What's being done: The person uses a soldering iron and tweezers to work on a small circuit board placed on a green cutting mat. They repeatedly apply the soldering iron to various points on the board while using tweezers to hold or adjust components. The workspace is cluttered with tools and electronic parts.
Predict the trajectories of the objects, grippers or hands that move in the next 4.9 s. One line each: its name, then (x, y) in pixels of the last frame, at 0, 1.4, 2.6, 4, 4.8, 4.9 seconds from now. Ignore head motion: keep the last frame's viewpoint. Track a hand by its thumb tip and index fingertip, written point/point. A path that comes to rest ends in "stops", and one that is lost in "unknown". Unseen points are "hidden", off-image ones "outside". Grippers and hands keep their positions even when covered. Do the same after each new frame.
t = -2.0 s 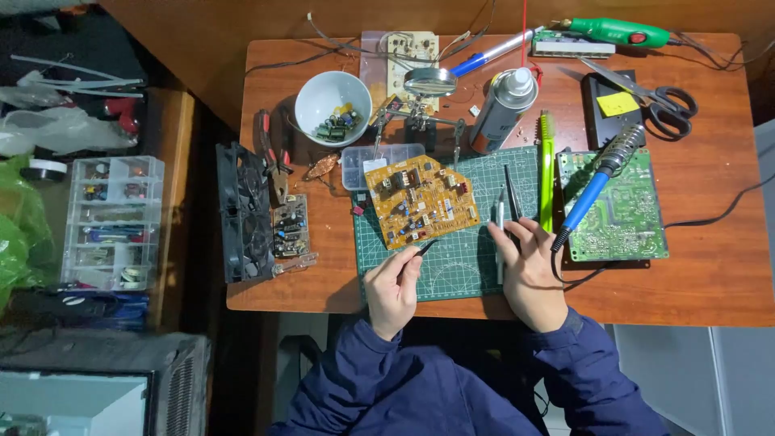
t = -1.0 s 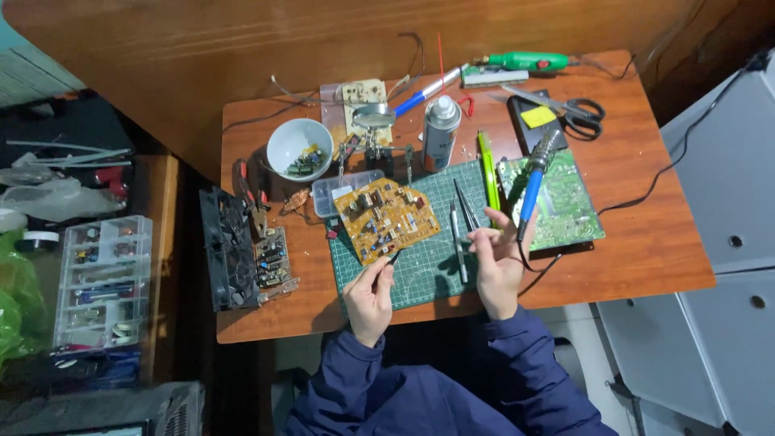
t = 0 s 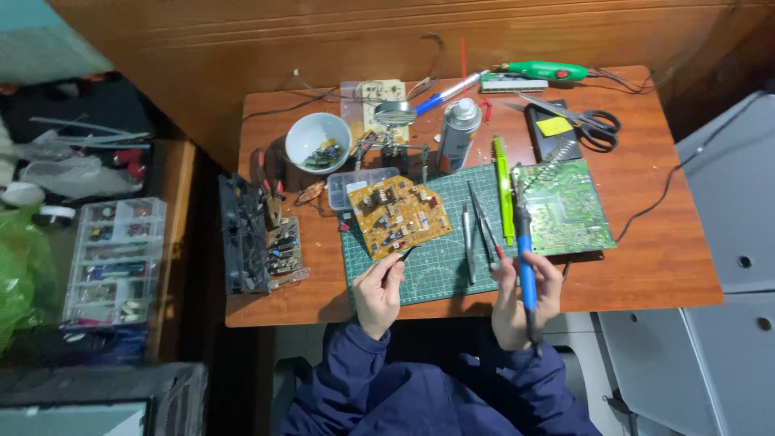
blue soldering iron: (524, 252) (487, 235) (481, 256) stops
black tweezers: (401, 258) (367, 233) (369, 237) stops
left hand: (396, 262)/(403, 259) (361, 236)/(366, 233) stops
right hand: (508, 262)/(528, 253) (471, 226)/(466, 216) (448, 229)/(453, 244) (449, 239)/(455, 256) stops

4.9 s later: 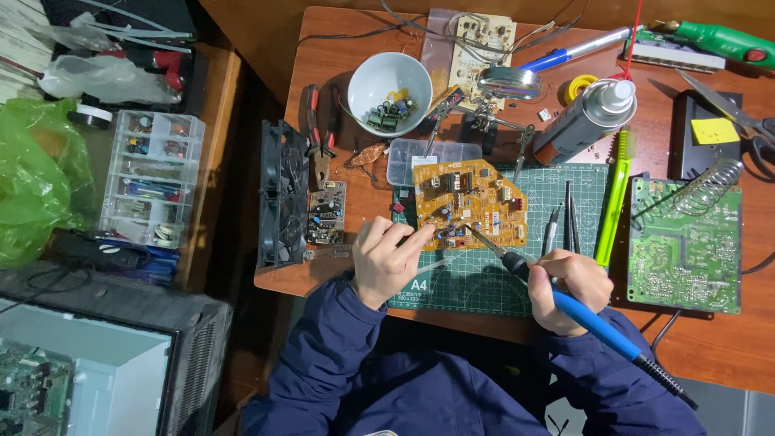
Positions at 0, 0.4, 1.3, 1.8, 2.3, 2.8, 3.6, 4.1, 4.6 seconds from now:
blue soldering iron: (569, 306) (569, 306) (557, 304) (545, 304) (547, 303) (555, 304) (552, 302) (544, 300) (543, 299)
right hand: (535, 262)/(536, 284) (534, 263)/(536, 283) (521, 262)/(522, 278) (513, 265)/(518, 281) (515, 263)/(520, 279) (522, 263)/(524, 278) (522, 264)/(527, 279) (516, 262)/(521, 277) (516, 263)/(521, 278)

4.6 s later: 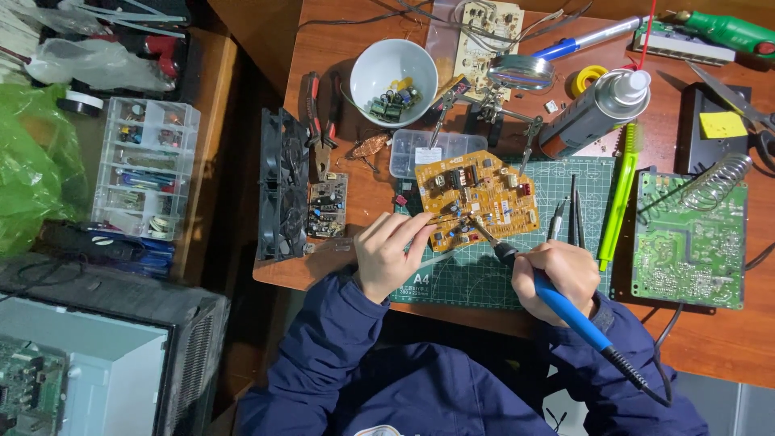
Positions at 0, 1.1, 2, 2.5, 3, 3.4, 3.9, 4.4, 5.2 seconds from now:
blue soldering iron: (549, 294) (548, 299) (547, 299) (547, 300) (545, 301) (542, 302) (541, 302) stops
right hand: (522, 258)/(526, 272) (518, 261)/(523, 273) (517, 261)/(522, 272) (518, 260)/(522, 273) (517, 262)/(521, 275) (514, 263)/(520, 275) (513, 265)/(518, 275) (508, 268)/(513, 275) (504, 266)/(511, 275)

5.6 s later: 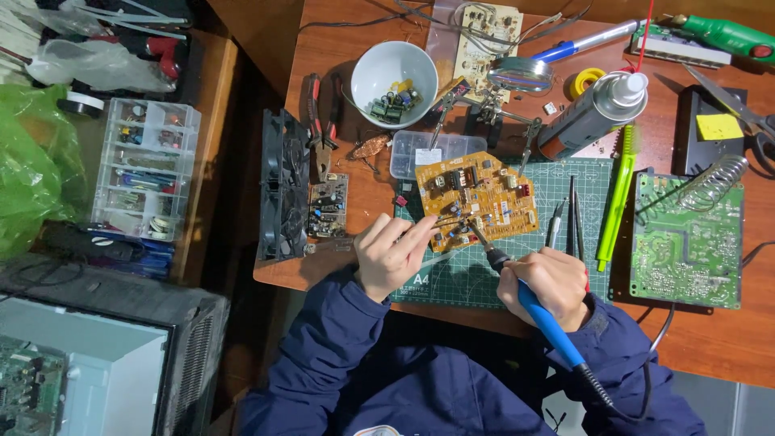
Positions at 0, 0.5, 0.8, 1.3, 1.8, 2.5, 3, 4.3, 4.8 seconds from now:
blue soldering iron: (534, 305) (531, 308) (527, 306) (533, 310) (529, 310) (539, 312) (530, 308) (551, 295) (546, 293)
right hand: (503, 269)/(510, 280) (503, 271)/(507, 280) (501, 270)/(503, 278) (506, 275)/(507, 283) (502, 274)/(505, 282) (509, 273)/(509, 280) (500, 268)/(498, 274) (514, 257)/(512, 265) (507, 255)/(508, 261)

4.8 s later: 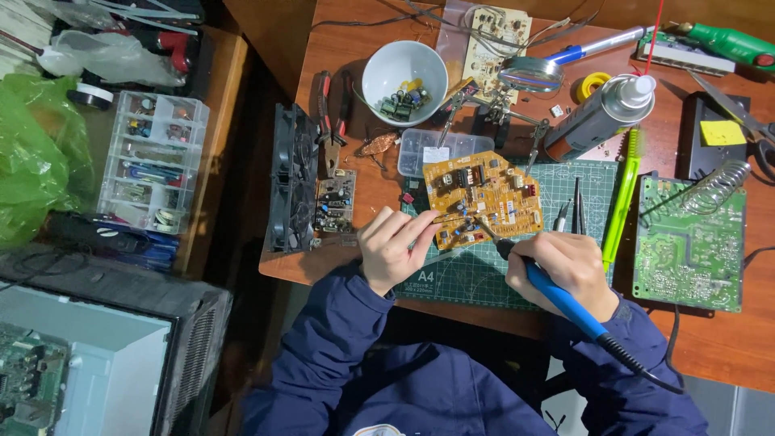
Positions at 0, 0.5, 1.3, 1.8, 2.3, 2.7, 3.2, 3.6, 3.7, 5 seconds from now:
blue soldering iron: (551, 291) (545, 292) (546, 294) (559, 300) (597, 287) (650, 321) (646, 324) (642, 322) (642, 321) (631, 305)
black tweezers: (436, 220) (436, 220) (436, 220) (436, 220) (432, 217) (449, 249) (466, 258) (468, 259) (468, 259) (452, 227)
left hand: (438, 223)/(437, 212) (436, 223)/(438, 214) (436, 222)/(438, 213) (436, 222)/(436, 213) (435, 223)/(432, 211) (460, 258)/(458, 246) (467, 254)/(462, 258) (468, 258)/(463, 259) (468, 258)/(463, 259) (447, 226)/(450, 220)
right hand: (513, 252)/(513, 259) (510, 252)/(509, 261) (512, 252)/(512, 263) (521, 259)/(521, 270) (561, 246)/(560, 257) (645, 288)/(628, 298) (637, 291)/(613, 290) (626, 283)/(607, 287) (623, 281)/(607, 285) (605, 259)/(596, 273)

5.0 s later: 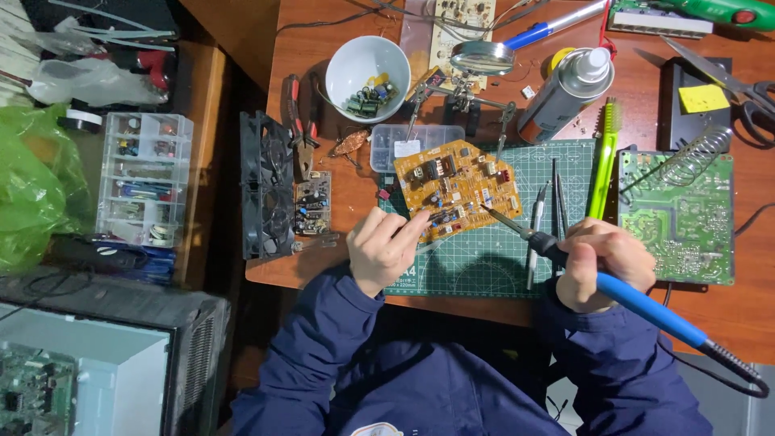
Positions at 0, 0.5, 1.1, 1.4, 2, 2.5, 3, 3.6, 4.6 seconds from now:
blue soldering iron: (608, 285) (594, 282) (594, 283) (591, 282) (584, 279) (584, 279) (568, 263) (554, 256) (540, 250)
left hand: (423, 218)/(424, 212) (405, 219)/(425, 213) (416, 218)/(427, 213) stops
right hand: (579, 239)/(573, 254) (561, 238)/(558, 252) (560, 241)/(558, 255) (561, 242)/(557, 254) (554, 238)/(552, 252) (554, 238)/(551, 252) (531, 217)/(540, 251) (520, 210)/(526, 242) (512, 204)/(518, 238)

